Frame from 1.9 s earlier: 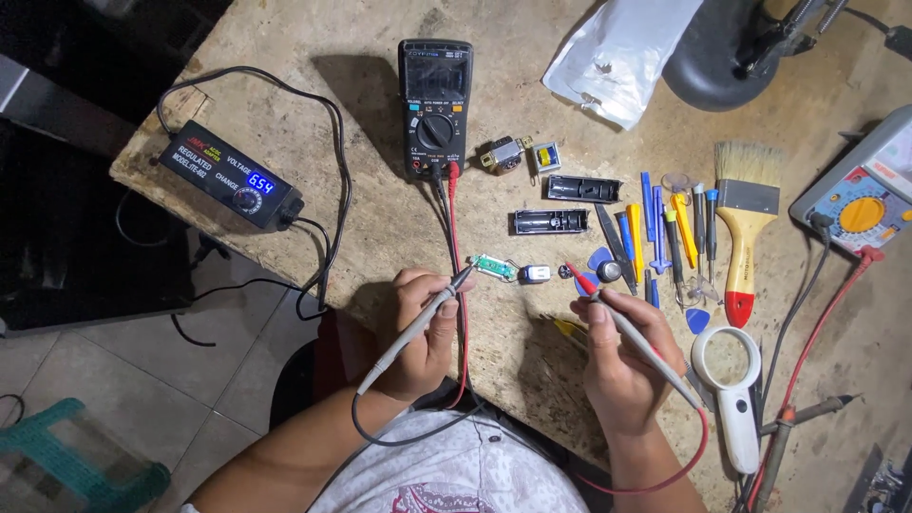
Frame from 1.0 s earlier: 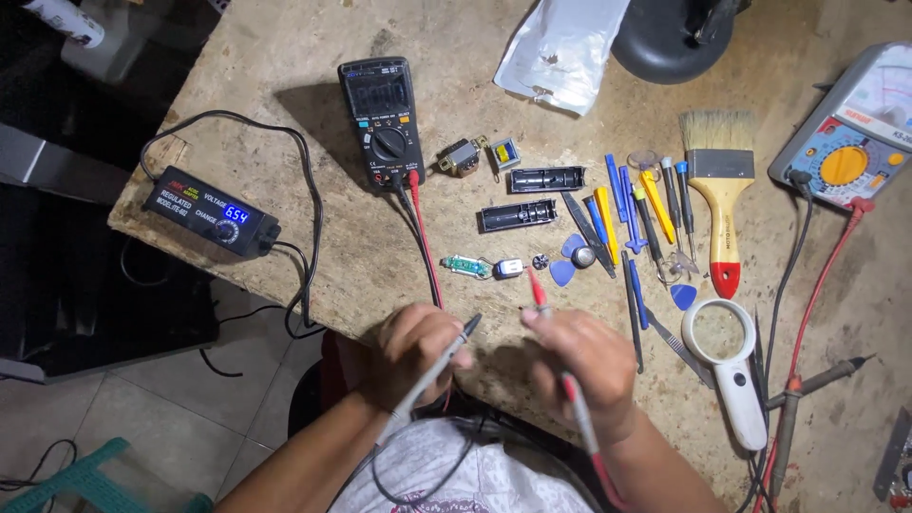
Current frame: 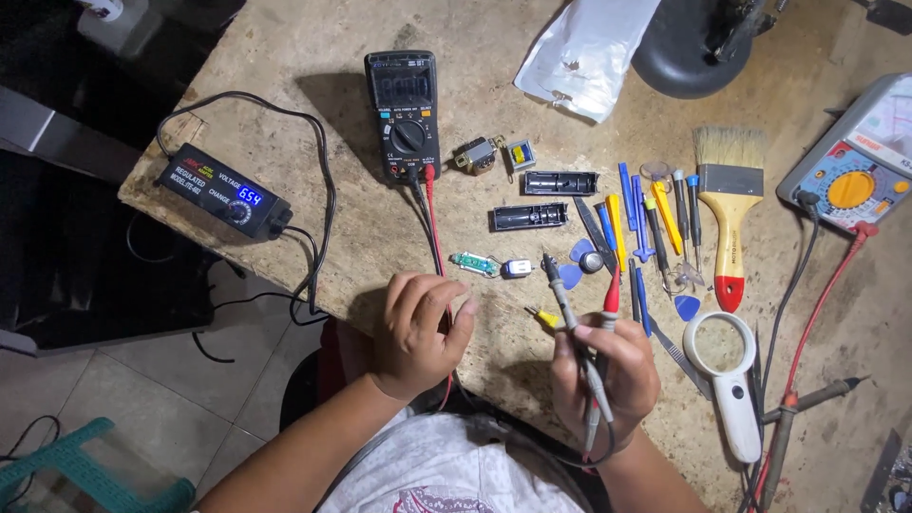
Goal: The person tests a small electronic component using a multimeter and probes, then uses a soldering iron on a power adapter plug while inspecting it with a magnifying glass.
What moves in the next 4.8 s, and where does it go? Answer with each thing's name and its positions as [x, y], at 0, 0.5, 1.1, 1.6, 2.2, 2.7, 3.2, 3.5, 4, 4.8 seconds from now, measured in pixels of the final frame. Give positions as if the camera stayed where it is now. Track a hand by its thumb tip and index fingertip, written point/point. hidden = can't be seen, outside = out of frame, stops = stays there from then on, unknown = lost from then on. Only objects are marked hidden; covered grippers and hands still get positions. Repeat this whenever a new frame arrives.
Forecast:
grey multimeter probe with black tip: [573, 325] [580, 309] [564, 312] [552, 311] [634, 346] [630, 373] stops
grey multimeter probe with red tip: [603, 349] [604, 335] [585, 328] [574, 329] [662, 372] [654, 390] stops
left hand: [472, 301]/[465, 289] [441, 288]/[411, 259] [433, 296]/[408, 267] [437, 301]/[425, 274] [457, 301]/[458, 281] [469, 261]/[476, 253] stops
right hand: [563, 340]/[582, 334] [572, 318]/[581, 303] [553, 317]/[556, 305] [546, 318]/[550, 304] [623, 364]/[637, 355] [619, 383]/[632, 371] stops

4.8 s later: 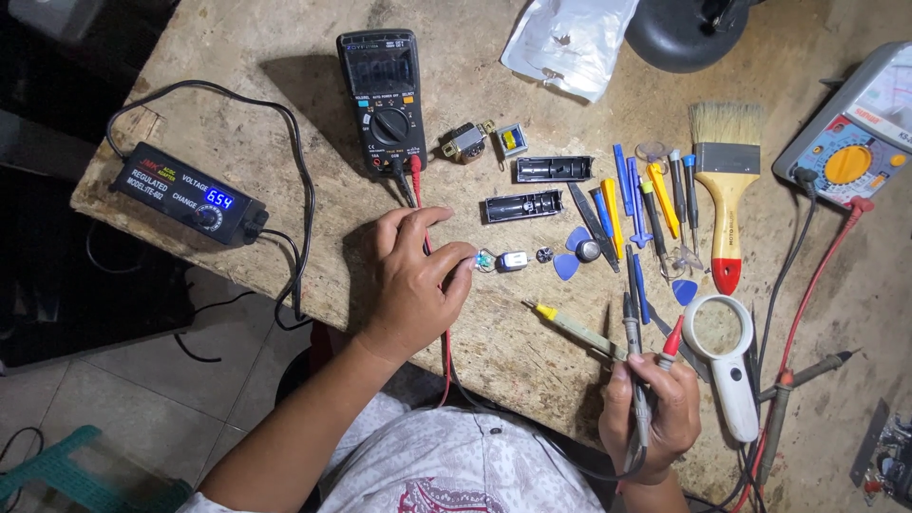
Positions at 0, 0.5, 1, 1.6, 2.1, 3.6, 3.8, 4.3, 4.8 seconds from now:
grey multimeter probe with black tip: [634, 359] [633, 360] [537, 356] [418, 321] [441, 307] stops
grey multimeter probe with red tip: [660, 376] [654, 378] [561, 381] [613, 285] [636, 262] [564, 300] [565, 294] [560, 293] [557, 293]
left hand: [468, 254]/[473, 252] [466, 257]/[471, 254] [478, 311]/[488, 304] [459, 297]/[453, 278] [477, 290]/[464, 277] stops
right hand: [624, 372]/[636, 359] [620, 372]/[633, 359] [527, 377]/[536, 365] [588, 274]/[584, 211] [591, 235]/[595, 217] [525, 279]/[526, 273] [526, 273]/[529, 267] [520, 278]/[522, 270] [514, 279]/[514, 274]

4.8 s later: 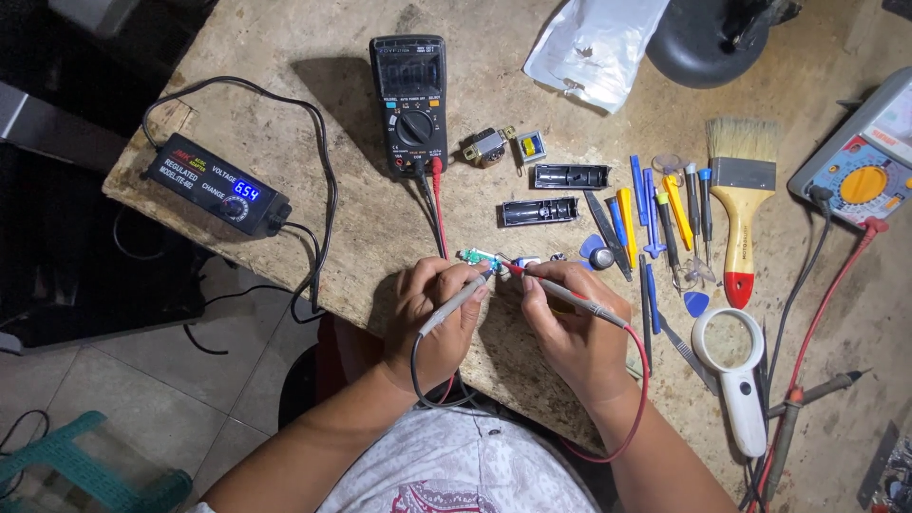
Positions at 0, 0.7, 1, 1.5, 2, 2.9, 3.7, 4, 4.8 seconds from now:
grey multimeter probe with black tip: [456, 302] [457, 301] [457, 300] [458, 300] [457, 301] [457, 301] [410, 312] [407, 314] [430, 348]
grey multimeter probe with red tip: [567, 296] [563, 294] [563, 293] [563, 294] [563, 294] [582, 296] [553, 275] [553, 273] [574, 288]
left hand: [484, 289]/[477, 275] [485, 289]/[476, 275] [485, 289]/[476, 276] [484, 289]/[474, 276] [484, 290]/[475, 276] [483, 289]/[475, 275] [444, 290]/[446, 280] [440, 291]/[443, 280] [470, 333]/[460, 308]

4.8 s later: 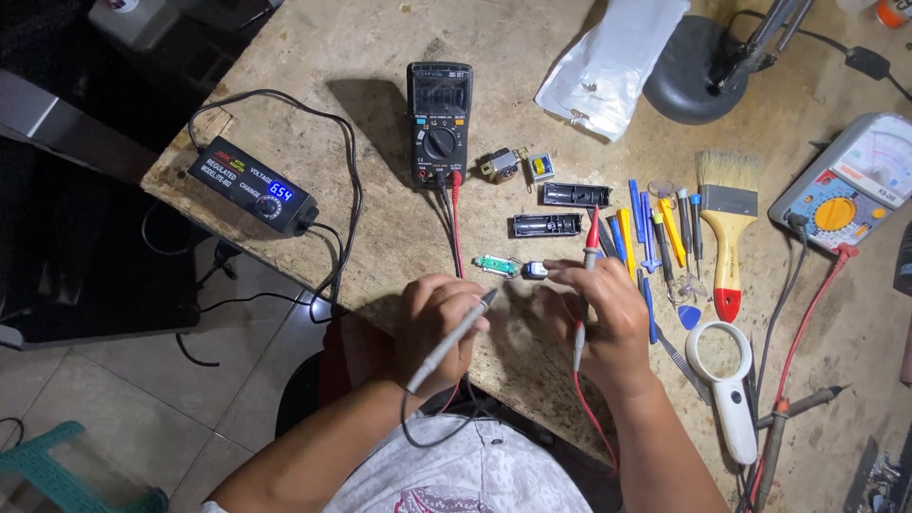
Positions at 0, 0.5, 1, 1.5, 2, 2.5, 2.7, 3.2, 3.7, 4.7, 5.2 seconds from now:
grey multimeter probe with black tip: [450, 341] [501, 390] [635, 388] [689, 410] [670, 398] [665, 405] stops
grey multimeter probe with red tip: [586, 288] [527, 377] [671, 403] [708, 442] [693, 411] [675, 402] stops
left hand: [490, 325]/[480, 303] [500, 337]/[498, 329] [469, 309]/[464, 297] [502, 284]/[501, 280] [501, 269]/[510, 250] [491, 264]/[514, 236] [496, 260]/[516, 234] [493, 260]/[516, 229] [494, 259]/[522, 229] [509, 275]/[522, 249] [473, 254]/[478, 218]
right hand: [539, 297]/[550, 284] [501, 384]/[497, 365] [629, 401]/[633, 390] [676, 422]/[684, 411] [679, 417]/[669, 386] [530, 339]/[550, 297] [502, 302]/[522, 281] [492, 297]/[515, 271] [493, 293]/[513, 270] [614, 382]/[637, 370] outside

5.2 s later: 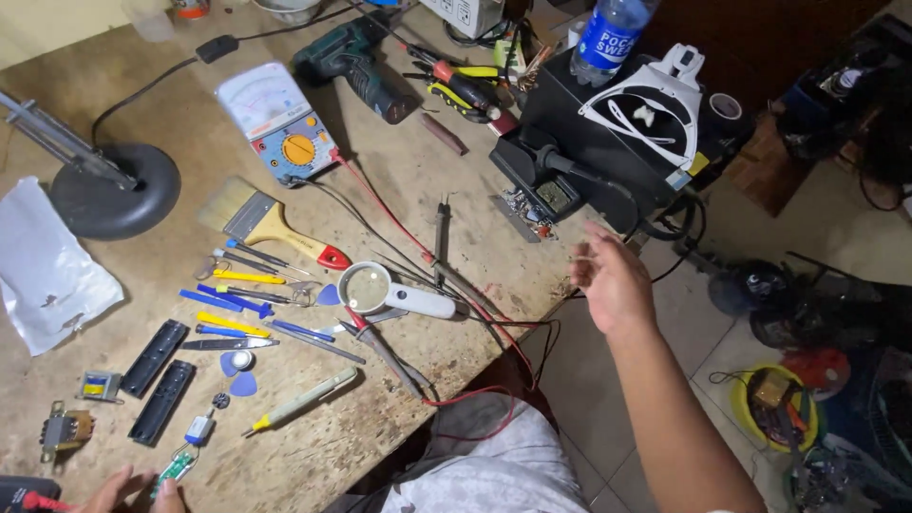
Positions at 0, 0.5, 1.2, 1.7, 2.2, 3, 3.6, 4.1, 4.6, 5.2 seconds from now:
black soldering iron: [567, 165] [626, 210] [613, 186] [401, 326] [471, 268] [670, 258] [709, 284] [687, 269] [619, 213] [667, 239]
small brown tip-cleaning sponge: [553, 195] [553, 195] [547, 174] [327, 299] [327, 299] [327, 284] hidden hidden hidden hidden
left hand: [168, 477]/[124, 462] [170, 479]/[121, 466] [163, 503]/[137, 477] [161, 501]/[134, 481] [154, 492]/[136, 477] [336, 302]/[326, 294] [549, 197]/[545, 200] [551, 199]/[540, 211] [547, 216]/[538, 222] [538, 200]/[545, 202]
right hand: [597, 237]/[589, 221] [627, 214]/[621, 200] [652, 215]/[631, 207] [396, 338]/[407, 313] [474, 276]/[470, 264] [696, 263]/[687, 253] [746, 283]/[733, 280] [699, 269]/[701, 263] [614, 210]/[622, 201] [676, 239]/[679, 232]

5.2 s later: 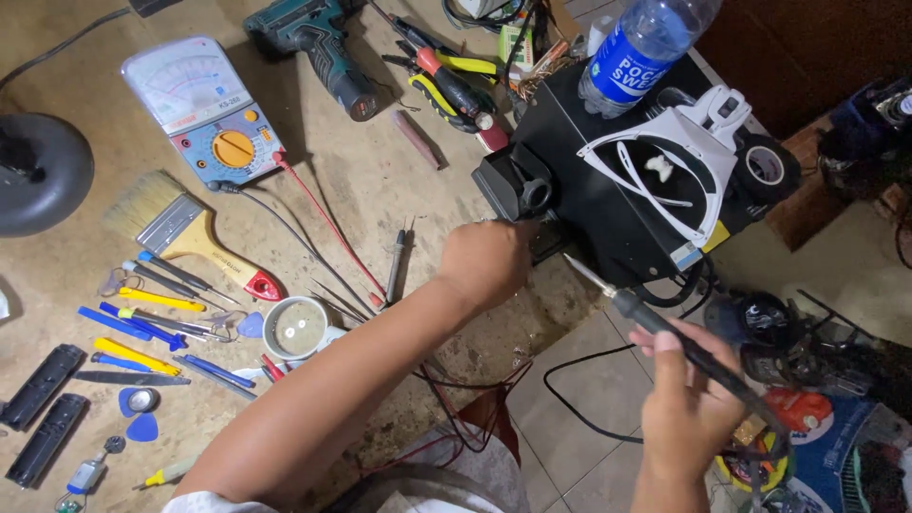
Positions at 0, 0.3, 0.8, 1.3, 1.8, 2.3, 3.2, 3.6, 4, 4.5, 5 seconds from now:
black soldering iron: [656, 325] [661, 323] [598, 294] [590, 303] [661, 316] [614, 280] [648, 333] [558, 339] [355, 391] [182, 482] [161, 512]
left hand: [515, 246]/[525, 246] [453, 224]/[471, 209] [500, 269]/[523, 230] [499, 262]/[526, 233] [496, 253]/[520, 230] [502, 254]/[530, 234] [484, 235]/[495, 224] [491, 424]/[485, 399] [346, 427]/[367, 391] [193, 496]/[208, 458] outside/[171, 510]
right hand: [665, 335]/[671, 325] [679, 332]/[654, 334] [588, 299]/[599, 282] [586, 304]/[583, 291] [682, 325]/[674, 326] [621, 274]/[613, 290] [663, 348]/[656, 331] [577, 355]/[551, 344] [400, 425]/[394, 380] [350, 488]/[344, 466] [229, 456]/[215, 428]

